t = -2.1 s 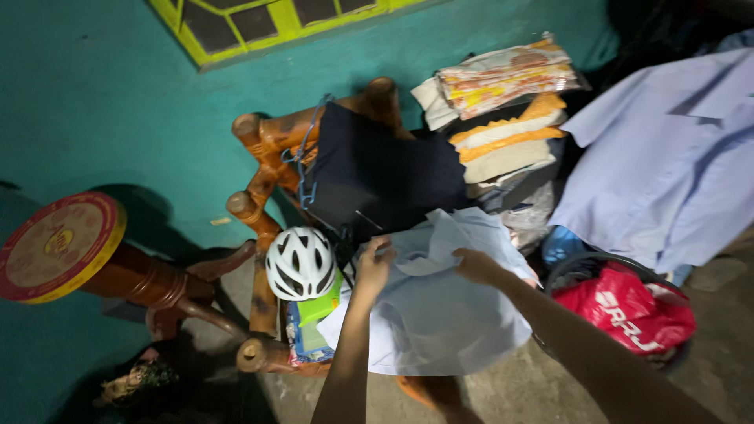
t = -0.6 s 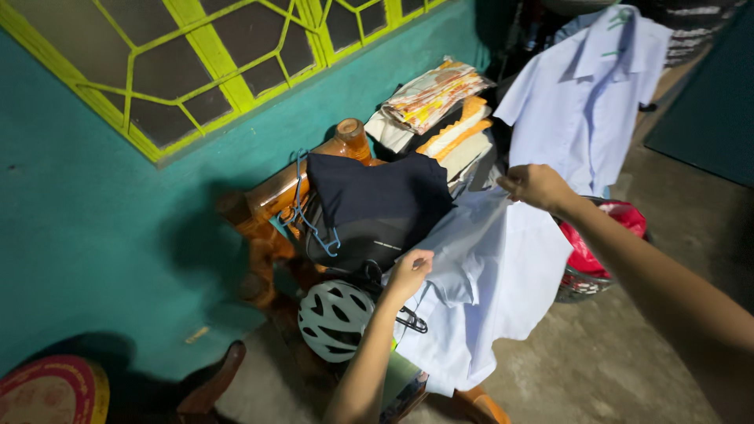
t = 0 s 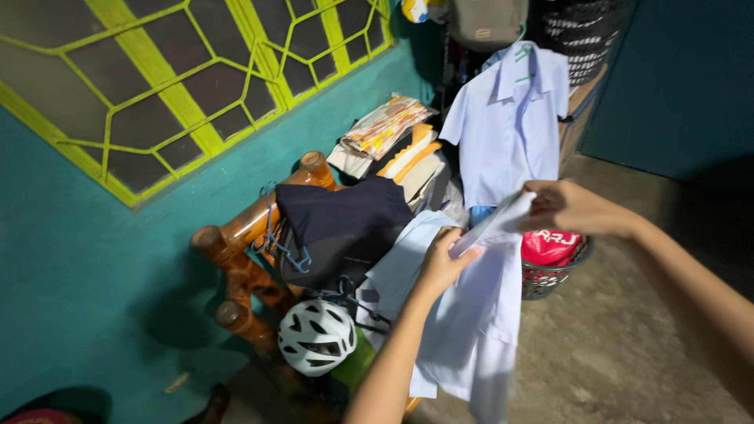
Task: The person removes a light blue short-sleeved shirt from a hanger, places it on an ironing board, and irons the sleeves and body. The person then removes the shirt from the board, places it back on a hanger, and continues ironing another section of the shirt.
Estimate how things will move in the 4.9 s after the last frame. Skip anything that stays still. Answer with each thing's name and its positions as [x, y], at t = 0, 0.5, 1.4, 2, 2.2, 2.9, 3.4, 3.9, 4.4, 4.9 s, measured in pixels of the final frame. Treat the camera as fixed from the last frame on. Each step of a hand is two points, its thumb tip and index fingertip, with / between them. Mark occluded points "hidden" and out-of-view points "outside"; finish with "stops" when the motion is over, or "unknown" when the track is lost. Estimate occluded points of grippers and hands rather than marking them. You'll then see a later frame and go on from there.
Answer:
light blue short-sleeved shirt: [481, 300] [587, 308] [551, 400] [521, 359] [517, 353] [499, 355] [507, 343] [515, 355] [494, 318] [498, 303]
left hand: [480, 252]/[470, 234] [533, 269]/[528, 255] [538, 334]/[530, 343] [523, 331]/[522, 334] [515, 324]/[512, 328] [492, 303]/[485, 307] [494, 297]/[484, 300] [493, 288]/[489, 289] [444, 277]/[438, 271] [387, 237]/[381, 230]
right hand: [519, 225]/[516, 208] [614, 239]/[620, 232] [535, 347]/[538, 349] [530, 333]/[527, 330] [521, 326]/[517, 326] [499, 308]/[498, 304] [501, 308]/[504, 302] [505, 303]/[507, 298] [512, 317]/[512, 307] [625, 244]/[624, 247]

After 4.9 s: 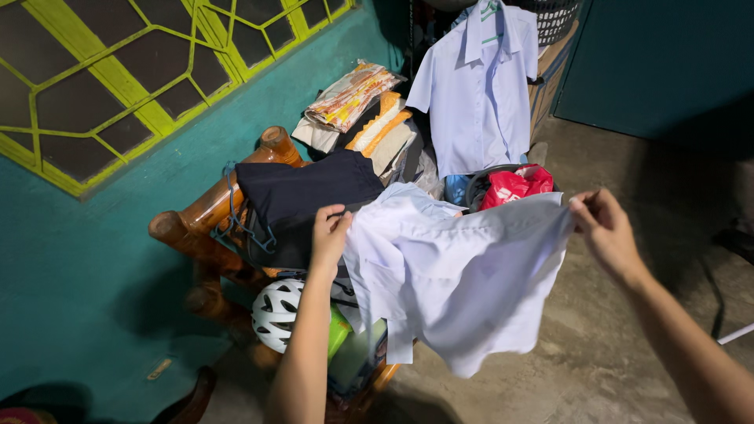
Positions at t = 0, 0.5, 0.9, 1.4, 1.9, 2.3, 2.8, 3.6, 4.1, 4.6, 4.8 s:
light blue short-sleeved shirt: [459, 271] [477, 241] [536, 282] [605, 303] outside outside outside outside outside outside outside
left hand: [350, 215]/[344, 208] [413, 182]/[411, 157] [551, 231]/[535, 214] [666, 202]/[643, 195] outside outside outside outside outside outside outside
right hand: [575, 203]/[575, 206] [602, 170]/[594, 173] [555, 162]/[557, 163] [670, 246]/[648, 228] outside outside outside outside outside outside outside

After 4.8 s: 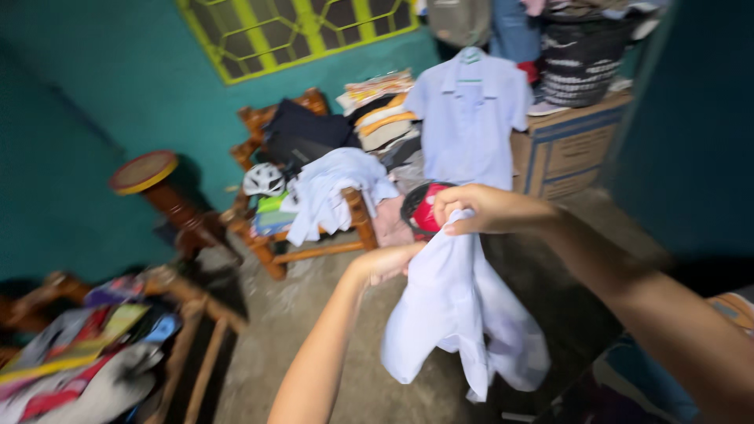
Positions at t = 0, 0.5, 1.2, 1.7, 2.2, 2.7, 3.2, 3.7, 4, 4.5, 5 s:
light blue short-sleeved shirt: [457, 306] [378, 352] outside [624, 415] [649, 321] [658, 326] [677, 347] [726, 410] [725, 389] [693, 351] outside
left hand: [433, 247]/[444, 258] [359, 275]/[363, 278] [470, 376]/[434, 370] outside/[648, 420] [559, 346]/[545, 338] [613, 264]/[629, 262] [579, 298]/[586, 290] [628, 338]/[596, 336] outside/[719, 357] [610, 324]/[609, 307] outside/[717, 320]
right hand: [448, 237]/[447, 230] [422, 289]/[405, 262] [524, 295]/[517, 296] [713, 201]/[683, 206] outside [728, 368]/[706, 335] outside/[715, 276] [742, 255]/[708, 261] [726, 253]/[708, 259] [728, 269]/[703, 254] [700, 341]/[670, 301]

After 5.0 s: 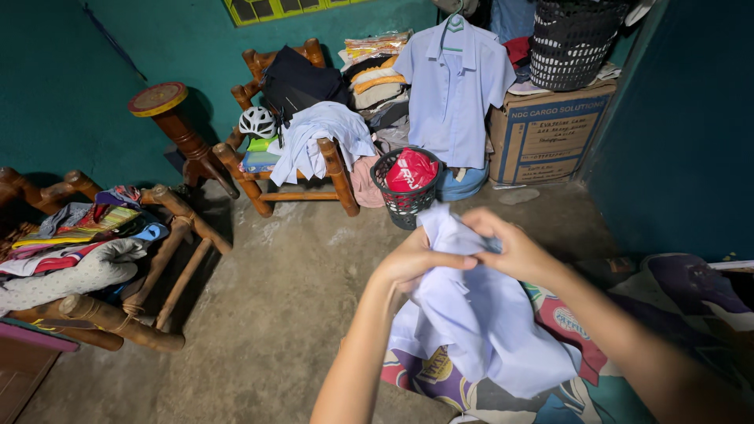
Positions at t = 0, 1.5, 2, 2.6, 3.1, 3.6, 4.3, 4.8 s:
light blue short-sleeved shirt: [477, 312] [482, 325] [471, 320] [487, 344] [486, 346] [498, 338] [489, 329] [528, 375]
left hand: [470, 264]/[470, 234] [452, 261]/[452, 254] [412, 282]/[389, 270] [493, 311]/[465, 303] [495, 314]/[511, 281] [457, 292]/[447, 294] [594, 376]/[593, 364] [563, 339]/[581, 327]
right hand: [470, 254]/[463, 225] [483, 274]/[477, 280] [493, 243]/[488, 237] [531, 313]/[525, 299] [516, 302]/[515, 284] [598, 312]/[614, 321] [557, 288]/[556, 276] [634, 347]/[614, 331]

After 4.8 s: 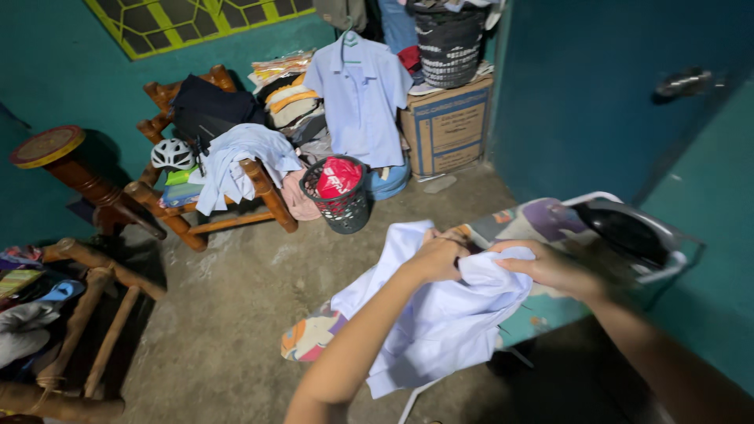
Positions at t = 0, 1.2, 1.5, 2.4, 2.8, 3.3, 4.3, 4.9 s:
light blue short-sleeved shirt: [436, 312] [610, 361] [557, 353] [494, 329] [486, 331] [468, 334] [501, 321] [485, 306]
black and gray clothes iron: [624, 233] [624, 233] [624, 233] [624, 233] [624, 233] [635, 231] [512, 245] [427, 258]
left hand: [457, 276]/[468, 263] [477, 369]/[473, 364] [411, 324]/[407, 329] [388, 292]/[380, 296] [466, 284]/[463, 279] [531, 272]/[504, 263] [422, 321]/[405, 312] [415, 323]/[393, 321]
right hand: [501, 266]/[489, 259] [648, 248]/[623, 245] [649, 277]/[637, 263] [517, 250]/[522, 244] [511, 259]/[527, 242] [607, 240]/[605, 217] [492, 266]/[480, 251] [416, 284]/[418, 270]

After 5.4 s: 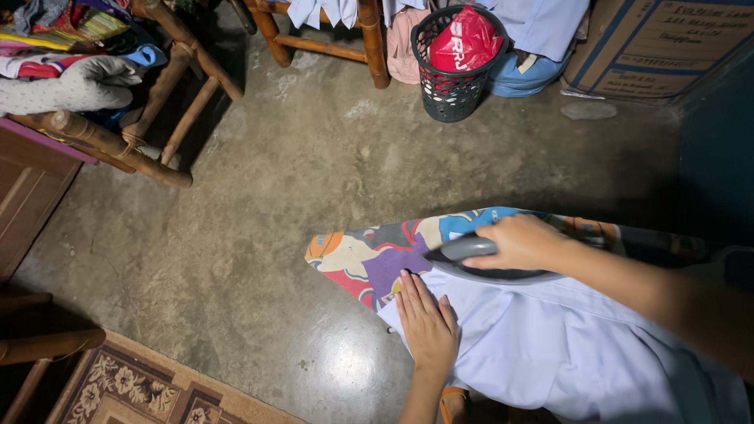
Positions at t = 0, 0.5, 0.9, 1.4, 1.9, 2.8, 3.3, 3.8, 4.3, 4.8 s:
light blue short-sleeved shirt: [548, 336] [549, 339] [545, 343] [545, 347] [550, 353] [545, 343] [557, 352] [561, 347] [564, 344] [555, 354]
black and gray clothes iron: [495, 258] [557, 267] [495, 254] [541, 268] [531, 270] [528, 274] [550, 273] [665, 300] [529, 257] [708, 325]
left hand: [444, 297]/[412, 275] [444, 298]/[409, 276] [444, 298]/[405, 279] [442, 301]/[401, 281] [444, 303]/[404, 283] [442, 301]/[402, 281] [445, 302]/[404, 283] [441, 297]/[400, 278] stops
right hand: [471, 267]/[483, 242] [538, 280]/[545, 253] [460, 257]/[489, 240] [519, 278]/[543, 261] [496, 263]/[530, 251] [506, 282]/[533, 265] [509, 266]/[535, 244] [622, 295]/[642, 285] [472, 248]/[497, 232] [637, 311]/[659, 300]

